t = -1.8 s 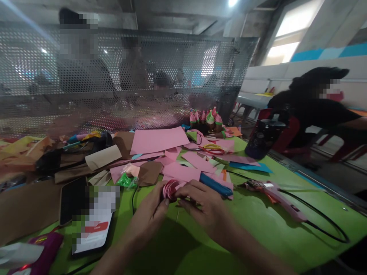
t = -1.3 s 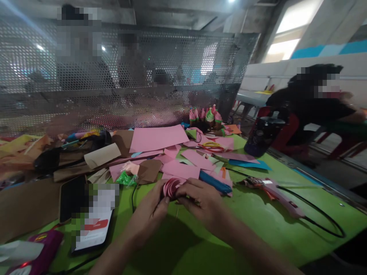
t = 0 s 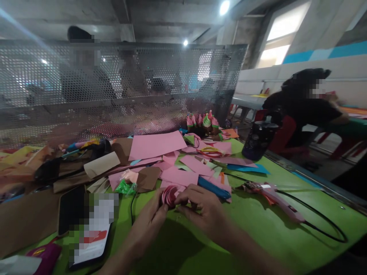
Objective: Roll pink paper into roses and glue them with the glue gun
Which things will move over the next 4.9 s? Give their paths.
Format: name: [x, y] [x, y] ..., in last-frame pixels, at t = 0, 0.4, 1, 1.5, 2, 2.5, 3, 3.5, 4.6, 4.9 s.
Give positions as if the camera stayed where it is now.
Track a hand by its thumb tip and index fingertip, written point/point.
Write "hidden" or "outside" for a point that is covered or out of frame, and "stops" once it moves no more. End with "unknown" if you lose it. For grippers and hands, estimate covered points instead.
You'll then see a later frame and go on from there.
rolled pink paper rose: [170, 196] [171, 198] [169, 196] [167, 194] [167, 195] [169, 194] [176, 192] [178, 194] [176, 197] [176, 197]
left hand: [167, 202]/[174, 192] [168, 205]/[175, 199] [167, 202]/[173, 190] [167, 199]/[169, 187] [170, 202]/[172, 187] [169, 200]/[172, 184] [175, 201]/[175, 181] [179, 203]/[177, 185] [174, 202]/[176, 185] [174, 204]/[176, 187]

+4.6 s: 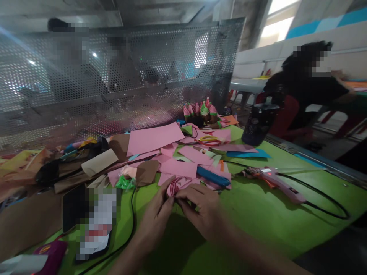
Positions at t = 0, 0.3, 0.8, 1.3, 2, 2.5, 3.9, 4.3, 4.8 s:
rolled pink paper rose: [174, 188] [174, 188] [174, 188] [173, 191] [172, 191] [172, 191] [165, 188] stops
left hand: [173, 193]/[174, 177] [172, 195]/[174, 178] [172, 195]/[175, 179] [173, 196]/[175, 179] [172, 197]/[177, 181] [171, 197]/[176, 181] [161, 190]/[164, 173] [157, 188]/[160, 171] [160, 187]/[167, 172]
right hand: [180, 198]/[175, 201] [181, 199]/[175, 202] [181, 199]/[175, 202] [179, 200]/[175, 203] [179, 201]/[174, 204] [179, 202]/[173, 204] [182, 195]/[177, 196] [183, 193]/[176, 192] [181, 189]/[174, 189]

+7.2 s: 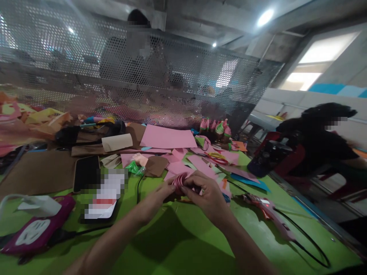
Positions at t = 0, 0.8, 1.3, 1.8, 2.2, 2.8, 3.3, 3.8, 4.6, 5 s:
rolled pink paper rose: [180, 182] [179, 181] [180, 181] [180, 181] [177, 180] [174, 177] [174, 176] [174, 177] [176, 181] [172, 184]
left hand: [179, 184]/[188, 178] [180, 181]/[185, 177] [179, 183]/[184, 173] [181, 185]/[184, 172] [176, 183]/[179, 168] [173, 180]/[173, 168] [174, 185]/[174, 165] [174, 185]/[174, 165] [176, 188]/[178, 170] [176, 188]/[177, 170]
right hand: [183, 186]/[182, 190] [183, 187]/[181, 191] [185, 185]/[184, 190] [184, 185]/[184, 190] [186, 185]/[183, 181] [182, 195]/[176, 192] [184, 196]/[177, 188] [185, 194]/[178, 187] [189, 187]/[188, 189] [264, 209]/[260, 204]

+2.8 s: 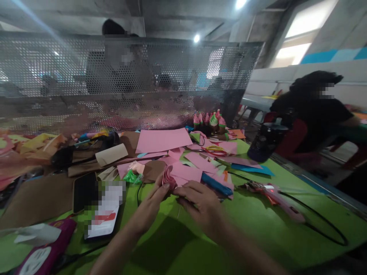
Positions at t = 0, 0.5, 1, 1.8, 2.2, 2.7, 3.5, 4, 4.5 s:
rolled pink paper rose: [169, 180] [168, 179] [169, 180] [172, 184] [169, 187] [169, 184] stops
pink hot glue gun: [273, 196] [273, 196] [273, 196] [273, 196] [273, 196] [275, 200] [227, 193] [202, 191] [201, 192]
left hand: [168, 183]/[168, 170] [170, 188]/[168, 167] [170, 188]/[169, 168] [173, 191]/[174, 171] [172, 191]/[172, 171] unknown
right hand: [179, 197]/[171, 195] [180, 198]/[172, 191] [181, 195]/[173, 190] [184, 187]/[183, 189] [266, 196]/[263, 192] [283, 212]/[284, 207] [226, 204]/[221, 199] [202, 200]/[194, 197] [201, 201]/[195, 199]

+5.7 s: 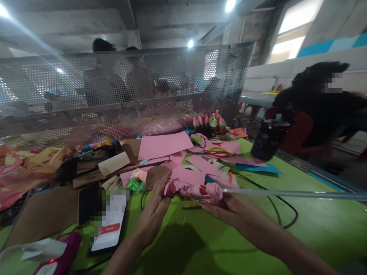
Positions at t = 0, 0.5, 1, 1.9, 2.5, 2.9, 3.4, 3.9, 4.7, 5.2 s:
right hand: [201, 202]/[211, 213] [201, 207]/[207, 214] [198, 208]/[198, 207] [205, 205]/[210, 214] [205, 206]/[204, 211] [204, 205]/[205, 211] [201, 207]/[197, 207] [205, 205]/[208, 214] [203, 206]/[202, 210] [204, 205]/[202, 206]

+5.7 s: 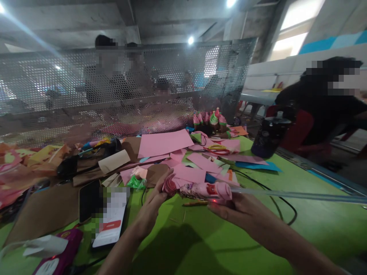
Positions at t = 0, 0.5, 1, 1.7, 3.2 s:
right hand: [207, 202]/[203, 204] [205, 202]/[204, 207] [209, 201]/[206, 204] [205, 204]/[202, 203] [200, 204]/[192, 192]

